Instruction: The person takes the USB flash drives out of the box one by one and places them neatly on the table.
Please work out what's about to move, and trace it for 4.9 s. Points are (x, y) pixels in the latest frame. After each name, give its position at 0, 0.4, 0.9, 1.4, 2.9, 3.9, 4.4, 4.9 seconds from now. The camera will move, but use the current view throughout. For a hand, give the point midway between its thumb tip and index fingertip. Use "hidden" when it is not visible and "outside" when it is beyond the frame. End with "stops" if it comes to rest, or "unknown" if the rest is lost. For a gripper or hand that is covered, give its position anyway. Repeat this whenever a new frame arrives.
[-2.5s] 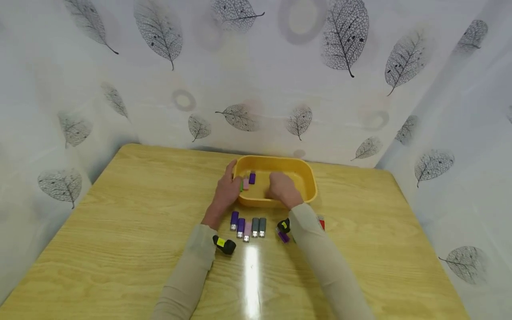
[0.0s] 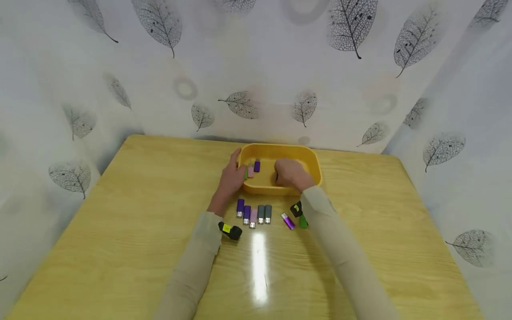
purple USB flash drive: hidden (281, 176) (279, 201) (281, 214) stops
right hand: (280, 183) (278, 180) (275, 205) (279, 219) (282, 195) (285, 189) stops

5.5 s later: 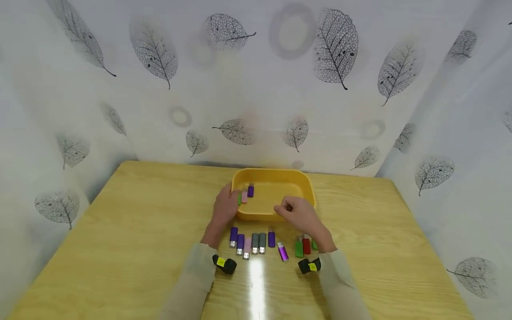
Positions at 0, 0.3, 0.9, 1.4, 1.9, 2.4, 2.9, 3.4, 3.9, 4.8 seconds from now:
right hand: (280, 213) (280, 213) (278, 214) (262, 203) (245, 193) stops

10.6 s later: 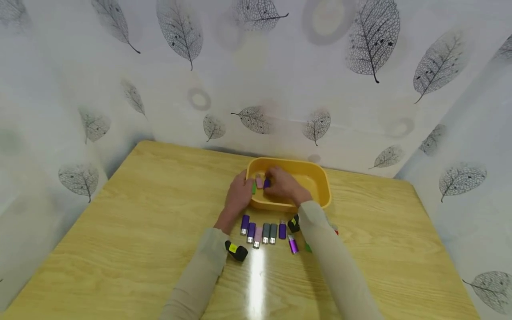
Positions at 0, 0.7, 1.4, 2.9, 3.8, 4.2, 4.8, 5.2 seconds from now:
purple USB flash drive: (267, 183) (269, 183) (266, 183) (266, 183) (267, 183) (267, 183) (276, 181) (282, 187)
right hand: (265, 186) (266, 185) (264, 185) (264, 186) (263, 187) (265, 188) (272, 186) (279, 191)

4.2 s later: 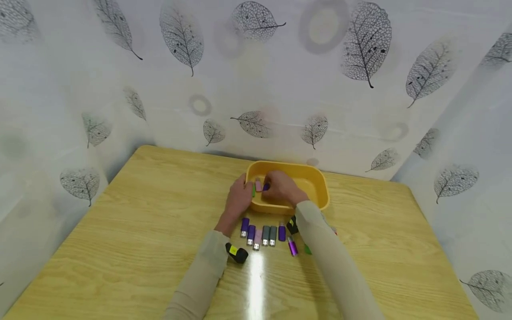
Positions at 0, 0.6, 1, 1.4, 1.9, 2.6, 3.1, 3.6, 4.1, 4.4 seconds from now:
purple USB flash drive: (266, 186) (275, 184) (281, 189) (282, 203) (288, 208) (289, 222) stops
right hand: (264, 190) (271, 189) (278, 193) (281, 206) (285, 213) (286, 227) stops

